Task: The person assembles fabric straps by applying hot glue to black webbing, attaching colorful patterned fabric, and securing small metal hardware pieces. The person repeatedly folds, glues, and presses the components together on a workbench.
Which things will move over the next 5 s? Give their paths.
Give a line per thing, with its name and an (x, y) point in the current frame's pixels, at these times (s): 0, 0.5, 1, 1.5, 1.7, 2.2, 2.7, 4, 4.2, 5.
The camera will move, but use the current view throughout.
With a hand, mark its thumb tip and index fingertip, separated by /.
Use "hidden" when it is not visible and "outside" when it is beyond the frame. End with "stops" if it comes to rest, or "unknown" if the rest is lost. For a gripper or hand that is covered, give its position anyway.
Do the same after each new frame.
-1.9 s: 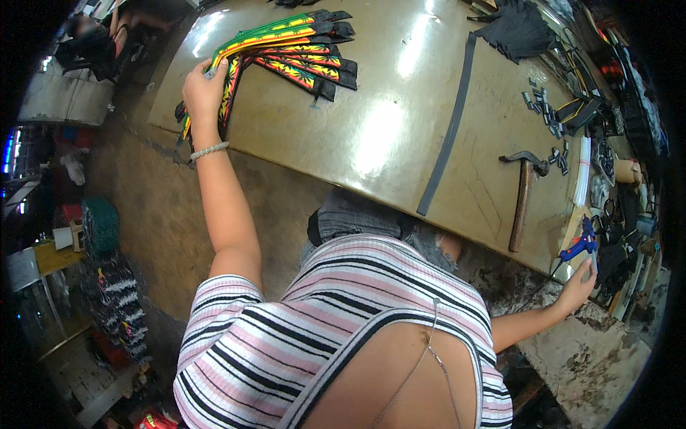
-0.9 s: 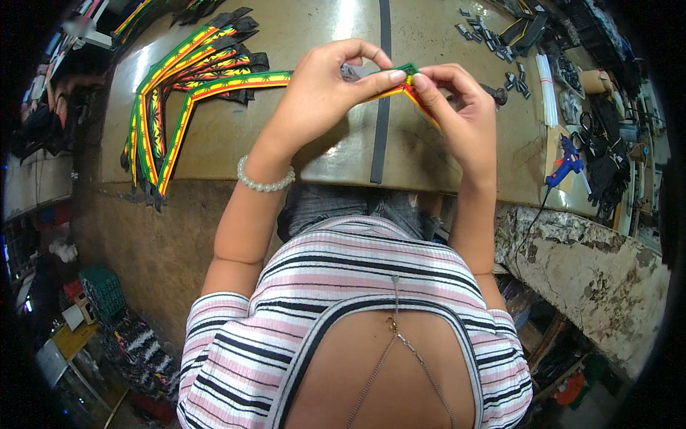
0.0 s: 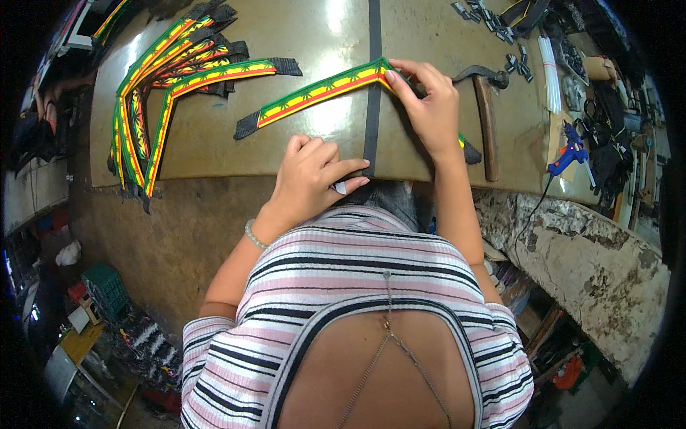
green, yellow and red V-shaped strap: (382, 70) (377, 76) (376, 76) (379, 75) (379, 75) (377, 75) (375, 74) (378, 87) stops
blue hot glue gun: (572, 150) (572, 150) (572, 150) (572, 150) (573, 149) (495, 49) (438, 61) (573, 157) stops
white printed label: (340, 188) (340, 188) (348, 180) (338, 99) (337, 99) (343, 101) (346, 101) (341, 117) (341, 117) (294, 140)
left hand: (361, 184)/(364, 164) (361, 184)/(361, 167) (368, 181)/(359, 164) (353, 91)/(358, 75) (352, 90)/(354, 74) (355, 92)/(353, 77) (359, 91)/(355, 77) (353, 106)/(352, 89) (355, 104)/(353, 90) (290, 103)/(320, 84)
right hand: (388, 77)/(393, 66) (384, 82)/(388, 73) (384, 85)/(385, 74) (497, 110)/(506, 118) (568, 153)/(576, 171) (502, 73)/(501, 52) (432, 72)/(441, 59) (569, 156)/(565, 175) (556, 114)/(552, 118) (509, 62)/(514, 64)

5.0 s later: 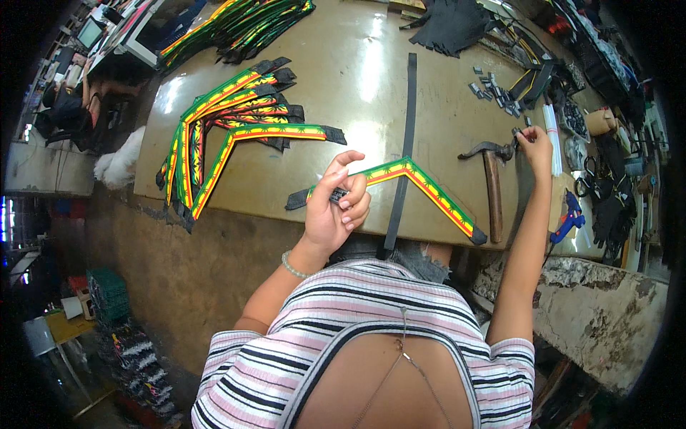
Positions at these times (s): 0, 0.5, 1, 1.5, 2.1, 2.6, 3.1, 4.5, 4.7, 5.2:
green, yellow and red V-shaped strap: (406, 166) (406, 166) (406, 166) (406, 166) (400, 177) stops
white printed label: (338, 196) (371, 187) (337, 172) (370, 188) (368, 182) (373, 180) (373, 174) (380, 185) (376, 188) (388, 191)
small black folded tag: (517, 132) (473, 148) (461, 126) (406, 192) (389, 175) (390, 176) hidden hidden hidden hidden
small black folded tag: hidden (460, 153) (464, 136) (467, 122) stops
left hand: (339, 167)/(363, 155) (401, 177)/(404, 170) (370, 158)/(375, 150) (399, 192)/(393, 192) (388, 181)/(373, 180) (391, 185)/(374, 174) (390, 177)/(380, 166) (388, 186)/(389, 174) (386, 186)/(388, 174) (397, 190)/(398, 168)
right hand: (518, 133)/(522, 135) (481, 148)/(484, 144) (462, 134)/(465, 129) (417, 189)/(415, 180) (415, 199)/(417, 191) (415, 199)/(417, 190) (419, 198)/(420, 187) (402, 168)/(409, 170) (401, 167)/(409, 171) (404, 157)/(420, 156)

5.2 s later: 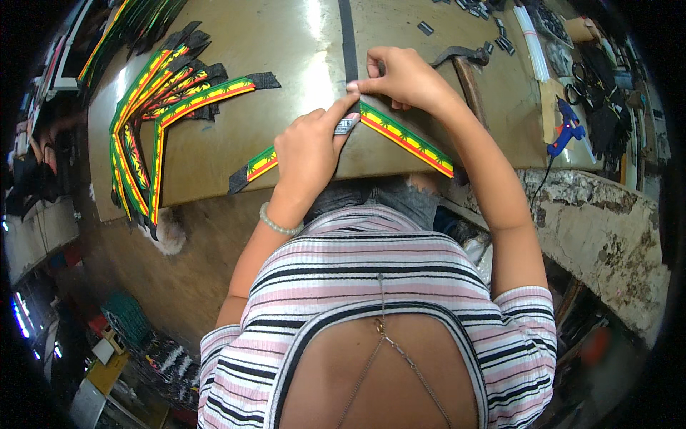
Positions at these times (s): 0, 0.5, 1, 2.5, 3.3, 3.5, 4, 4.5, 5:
green, yellow and red V-shaped strap: (355, 106) (353, 111) (348, 111) (334, 69) (385, 70) (360, 98) (358, 100) (354, 98) (353, 94)
long black webbing strip: (352, 72) (349, 68) (349, 68) (349, 68) (383, 22) (369, 62) (360, 123) (359, 148) (368, 149)
wooden-handled hammer: (471, 89) (471, 89) (388, 126) (465, 87) stops
white printed label: (346, 125) (309, 135) (314, 145) (330, 120) (359, 79) (334, 105) (348, 105) (344, 113) (319, 125)
left hand: (356, 122)/(351, 96) (318, 125)/(315, 112) (322, 135)/(318, 121) (342, 116)/(323, 98) (358, 95)/(348, 69) (338, 111)/(327, 96) (344, 108)/(337, 100) (337, 115)/(353, 93) (326, 119)/(326, 102)
right hand: (355, 82)/(375, 77) (404, 114)/(403, 89) (405, 136)/(415, 124) outside (373, 31)/(375, 40) (371, 76)/(375, 62) (370, 109)/(354, 92) (376, 163)/(359, 156) (558, 131)/(574, 145)

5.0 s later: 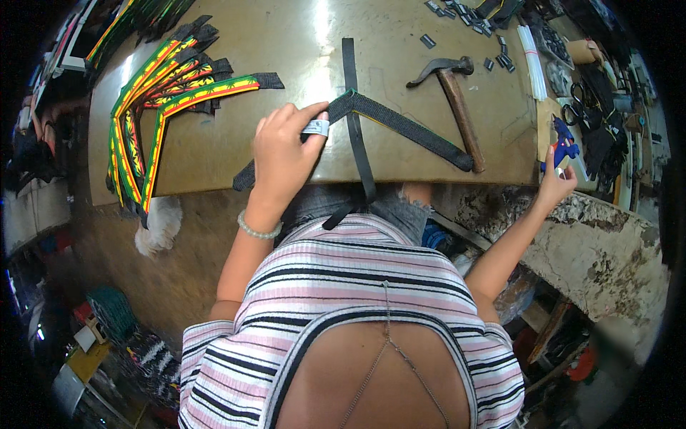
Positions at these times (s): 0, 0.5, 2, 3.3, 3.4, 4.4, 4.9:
blue hot glue gun: (564, 145) (462, 96) (567, 157) stops
white printed label: (316, 128) (328, 127) (353, 140) (387, 144) (388, 142) (359, 103) (357, 102)
left hand: (324, 123)/(324, 106) (333, 124)/(334, 108) (340, 136)/(349, 90) (374, 148)/(374, 139) (373, 148)/(372, 139) (352, 105)/(339, 107) (346, 100)/(336, 94)
right hand: (553, 150)/(568, 164) (468, 105)/(478, 86) (554, 151)/(559, 166) (395, 151)/(391, 127) (392, 158)/(388, 133) (361, 104)/(376, 108) (359, 105)/(376, 110)

